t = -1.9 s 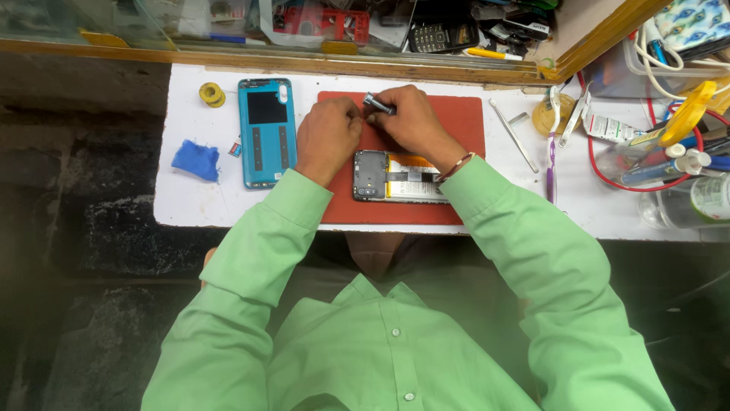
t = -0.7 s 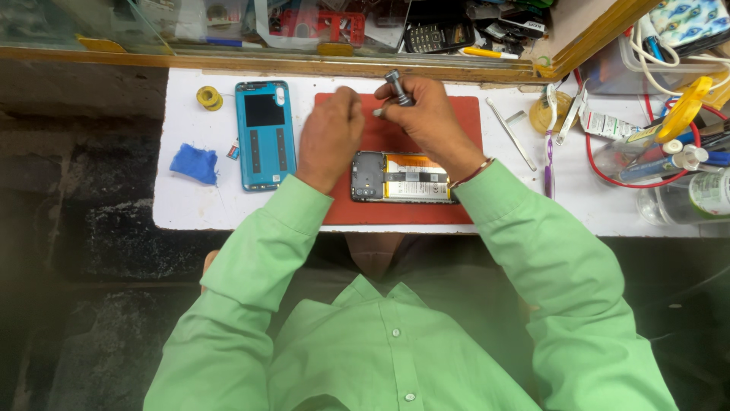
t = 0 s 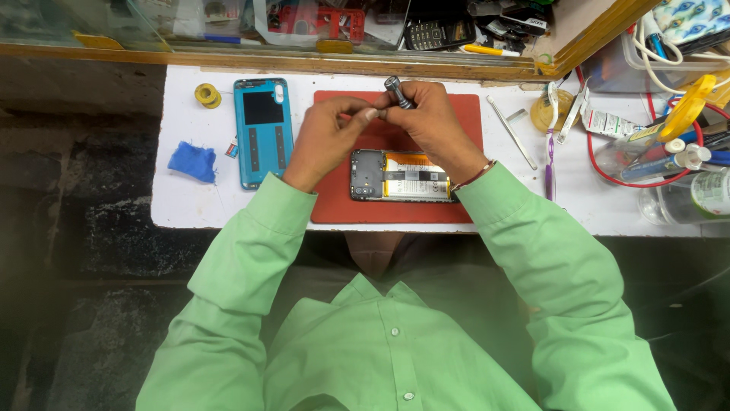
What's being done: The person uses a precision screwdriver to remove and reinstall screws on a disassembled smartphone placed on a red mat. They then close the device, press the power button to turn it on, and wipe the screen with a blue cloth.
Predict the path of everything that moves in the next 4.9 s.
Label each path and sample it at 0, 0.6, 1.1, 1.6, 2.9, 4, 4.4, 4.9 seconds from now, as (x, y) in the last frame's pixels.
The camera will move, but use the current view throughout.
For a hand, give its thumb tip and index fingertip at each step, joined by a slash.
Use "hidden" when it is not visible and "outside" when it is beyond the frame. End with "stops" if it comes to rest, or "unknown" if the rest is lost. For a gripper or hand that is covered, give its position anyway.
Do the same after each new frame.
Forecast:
grey precision screwdriver: (398, 94) (411, 94) (440, 105) (475, 116) (422, 136) (429, 172) (473, 136) (460, 125)
small silver magnet: (380, 113) (392, 112) (411, 115) (429, 118) stops
left hand: (381, 105)/(379, 105) (360, 99)/(353, 100) (342, 105)/(346, 102) (343, 120)/(347, 101) (332, 167)/(329, 160) (385, 161)/(384, 161) (342, 145)/(345, 147) (376, 168)/(374, 150)
right hand: (373, 106)/(367, 100) (380, 102)/(381, 100) (422, 111)/(424, 99) (450, 125)/(448, 119) (416, 131)/(420, 120) (434, 168)/(434, 159) (466, 139)/(470, 124) (460, 125)/(461, 113)

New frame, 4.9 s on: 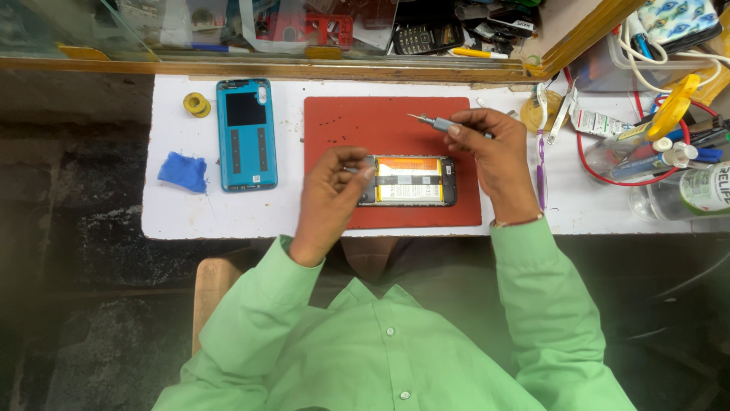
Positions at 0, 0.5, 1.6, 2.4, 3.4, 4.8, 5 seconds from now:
grey precision screwdriver: (452, 127) (424, 168) (405, 131) (428, 157) (443, 160) (486, 171) (468, 186)
small silver magnet: (423, 119) (397, 165) (375, 127) (388, 147) (407, 159) (449, 174) (432, 190)
left hand: (369, 172)/(366, 155) (385, 171)/(390, 157) (329, 166)/(330, 160) (374, 152)/(380, 142) (383, 164)/(384, 160) (356, 209)/(350, 153) (354, 212)/(353, 176)
right hand: (451, 127)/(452, 115) (433, 166)/(426, 157) (399, 136)/(402, 128) (422, 166)/(428, 151) (433, 169)/(439, 151) (482, 174)/(508, 149) (461, 194)/(482, 168)

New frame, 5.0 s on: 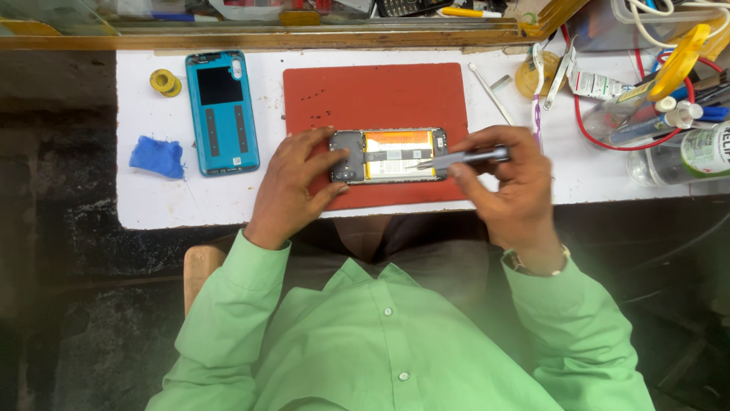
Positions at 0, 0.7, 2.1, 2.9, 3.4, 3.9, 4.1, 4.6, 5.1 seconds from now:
grey precision screwdriver: (462, 159) (400, 169) (378, 164) (372, 161) (362, 168) (374, 162) (426, 143) (491, 144) (425, 156)
small silver magnet: (424, 164) hidden hidden hidden hidden hidden (396, 149) (455, 139) (384, 156)
left hand: (345, 191)/(342, 153) (354, 192)/(356, 175) (376, 182)/(361, 123) (345, 173)/(347, 151) (358, 183)/(361, 158) (353, 175)/(358, 150) (321, 130)/(315, 124) (317, 120)/(308, 124) (339, 148)/(322, 136)
right hand: (455, 167)/(475, 139) (396, 177)/(400, 155) (364, 181)/(356, 126) (376, 171)/(370, 157) (372, 180)/(362, 155) (378, 173)/(367, 159) (418, 150)/(426, 130) (500, 144)/(510, 126) (429, 163)/(442, 141)

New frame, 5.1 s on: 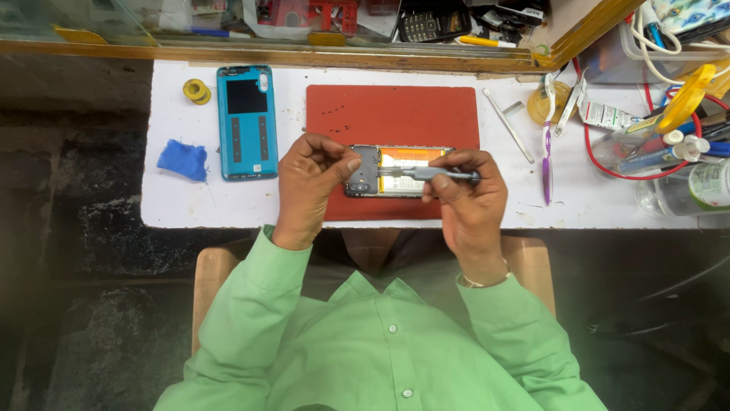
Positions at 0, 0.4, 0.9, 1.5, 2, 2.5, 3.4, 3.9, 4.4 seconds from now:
grey precision screwdriver: (437, 174) (426, 172) (426, 173) (427, 173) (420, 179) (425, 179) (445, 168) (410, 168) (404, 167)
left hand: (354, 161)/(338, 149) (365, 171)/(348, 150) (366, 172)/(350, 149) (367, 161)/(351, 141) (363, 158)/(348, 140) (370, 159)/(354, 140) (360, 153)/(355, 140) (368, 201)/(363, 175) (367, 201)/(364, 176)
right hand: (440, 181)/(454, 161) (426, 178)/(442, 159) (426, 179)/(441, 161) (424, 180)/(441, 167) (414, 191)/(429, 192) (420, 191)/(437, 190) (439, 174)/(462, 158) (408, 178)/(410, 160) (402, 178)/(402, 159)

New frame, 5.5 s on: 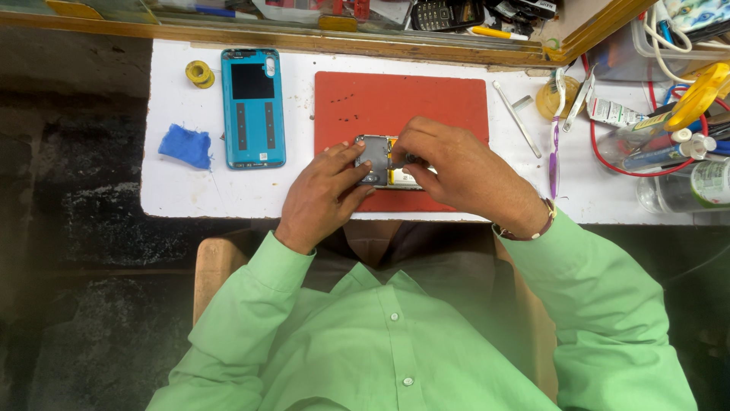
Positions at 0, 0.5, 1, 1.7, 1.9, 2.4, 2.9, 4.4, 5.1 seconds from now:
grey precision screwdriver: (406, 160) (403, 157) (394, 151) (394, 152) (390, 154) (389, 149) (411, 116) (415, 104) (424, 103)
small silver magnet: hidden hidden hidden hidden hidden hidden (386, 123) (385, 106) (396, 105)
left hand: (372, 192)/(368, 167) (372, 192)/(368, 167) (388, 165)/(367, 87) (336, 149)/(328, 125) (345, 164)/(346, 148) (344, 171)/(360, 146) (333, 141)/(339, 125) (357, 105)/(353, 105) (326, 137)/(352, 108)
right hand: (408, 169)/(402, 160) (393, 169)/(396, 146) (382, 162)/(381, 134) (399, 162)/(372, 142) (394, 169)/(375, 139) (389, 161)/(379, 140) (398, 121)/(412, 87) (410, 94)/(427, 79) (418, 96)/(435, 81)

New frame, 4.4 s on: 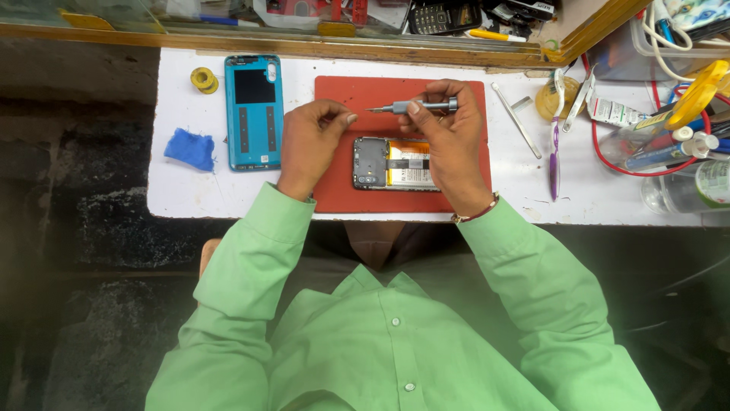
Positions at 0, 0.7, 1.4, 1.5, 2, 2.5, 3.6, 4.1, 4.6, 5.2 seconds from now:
grey precision screwdriver: (415, 106) (424, 105) (415, 110) (417, 112) (407, 113) (420, 121) (425, 141) (402, 148) (381, 150) (416, 132)
small silver magnet: (386, 108) (396, 108) (388, 115) (391, 115) (381, 119) (387, 124) (389, 145) hidden hidden hidden
left hand: (358, 109)/(354, 108) (329, 140)/(354, 112) (335, 145)/(365, 123) (322, 142)/(342, 119) (303, 155)/(319, 134) (357, 139)/(362, 130) (368, 151)/(368, 150) (363, 197)/(359, 178) (369, 200)/(364, 176) (369, 201)/(365, 178)
right hand: (410, 97)/(426, 81) (418, 99)/(435, 84) (405, 104)/(422, 85) (407, 105)/(424, 86) (395, 106)/(411, 85) (417, 122)/(436, 98) (423, 145)/(442, 122) (395, 159)/(400, 132) (377, 161)/(375, 137) (416, 132)/(425, 105)

